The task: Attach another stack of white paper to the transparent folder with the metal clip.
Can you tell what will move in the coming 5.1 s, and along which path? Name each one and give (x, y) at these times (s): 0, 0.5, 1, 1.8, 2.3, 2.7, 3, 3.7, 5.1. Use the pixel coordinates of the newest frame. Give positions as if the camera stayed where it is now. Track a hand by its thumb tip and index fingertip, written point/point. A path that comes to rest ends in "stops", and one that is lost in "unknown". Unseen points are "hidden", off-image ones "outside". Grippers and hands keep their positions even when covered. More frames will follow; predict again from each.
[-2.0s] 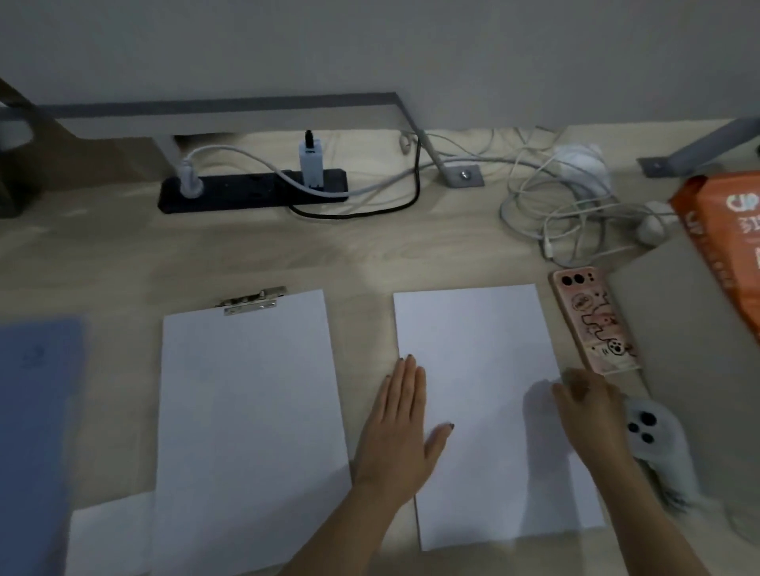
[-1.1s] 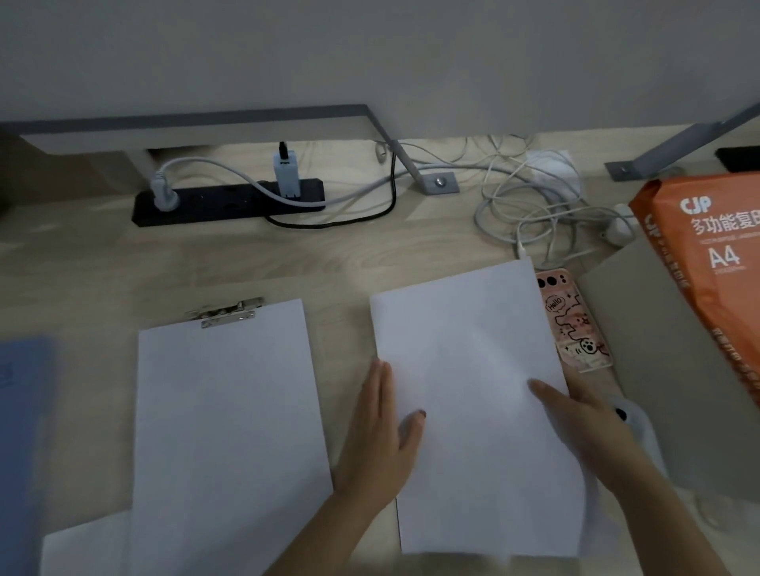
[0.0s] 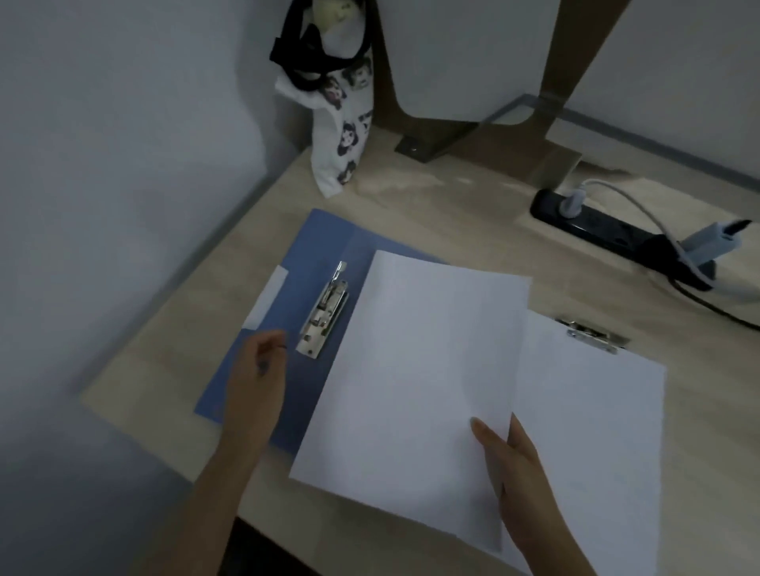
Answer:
stack of white paper: (416, 392) (402, 352) (400, 356) (391, 367) (393, 370) (392, 370) (392, 369) (392, 370) (567, 426)
transparent folder with metal clips: (540, 428) (540, 428) (540, 428) (513, 405) (511, 403) (508, 403) (509, 402) (503, 402) (578, 472)
left hand: (281, 344)/(289, 331) (265, 353)/(281, 339) (272, 345)/(291, 336) (330, 265)/(341, 255) (316, 281)/(328, 287) (300, 300)/(306, 305) (309, 300)/(305, 325) (311, 326)/(316, 341) (553, 404)/(586, 406)
right hand: (472, 422)/(469, 394) (439, 388)/(448, 365) (438, 395)/(446, 373) (433, 406)/(436, 384) (435, 409)/(438, 387) (433, 405)/(438, 383) (433, 406)/(435, 385) (435, 406)/(441, 384) (669, 435)/(572, 393)

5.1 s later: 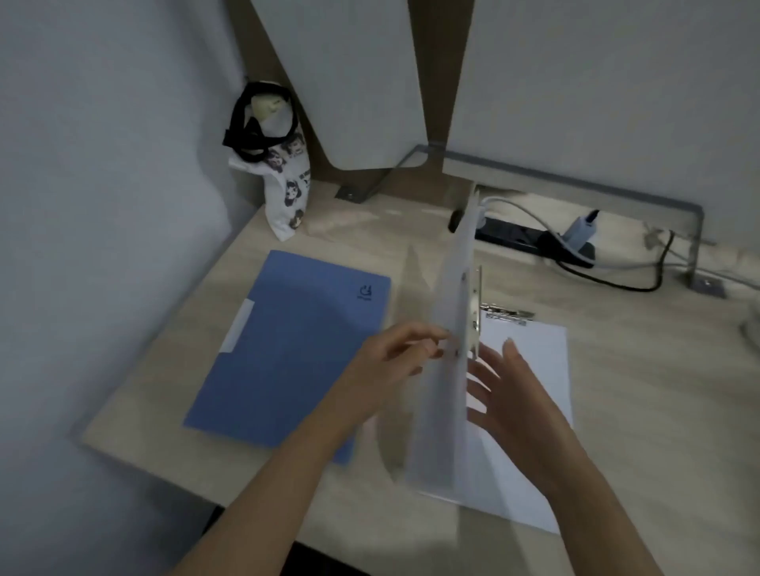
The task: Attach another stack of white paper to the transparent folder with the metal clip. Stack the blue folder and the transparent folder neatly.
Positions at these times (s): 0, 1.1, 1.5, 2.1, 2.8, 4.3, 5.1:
stack of white paper: (446, 356) (501, 401) (501, 401) (501, 401) hidden hidden hidden
transparent folder with metal clips: (475, 398) (501, 401) (501, 401) (501, 401) (501, 401) (578, 320) (517, 436)
blue folder: (297, 350) (297, 350) (312, 367) (365, 362) (492, 425) (525, 389) (421, 352)
left hand: (431, 341)/(451, 337) (336, 361)/(322, 333) (261, 340)/(224, 335) (292, 317)/(289, 330) (460, 386)/(425, 384) (493, 397)/(434, 394) (378, 322)/(376, 314)
right hand: (500, 344)/(453, 337) (454, 379)/(452, 360) (365, 372)/(358, 367) (420, 346)/(423, 346) (568, 446)/(578, 444) (602, 416)/(634, 372) (485, 366)/(487, 358)

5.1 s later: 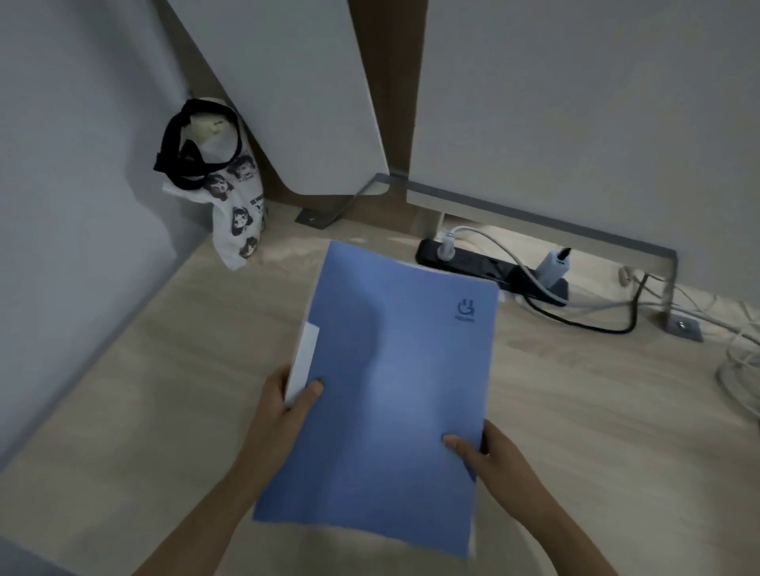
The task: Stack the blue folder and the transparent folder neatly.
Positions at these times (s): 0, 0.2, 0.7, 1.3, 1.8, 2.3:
transparent folder with metal clips: (473, 528) (403, 459) hidden hidden hidden hidden
blue folder: (386, 392) (326, 360) (301, 304) (305, 291) stops
left hand: (322, 382)/(321, 373) (275, 348)/(279, 345) (263, 281)/(263, 286) (251, 371)/(245, 288) (232, 378)/(247, 300) (244, 363)/(244, 290)
right hand: (443, 432)/(448, 418) (380, 393)/(384, 386) (341, 331)/(345, 346) (303, 383)/(357, 321) (301, 414)/(351, 353) (306, 410)/(352, 344)

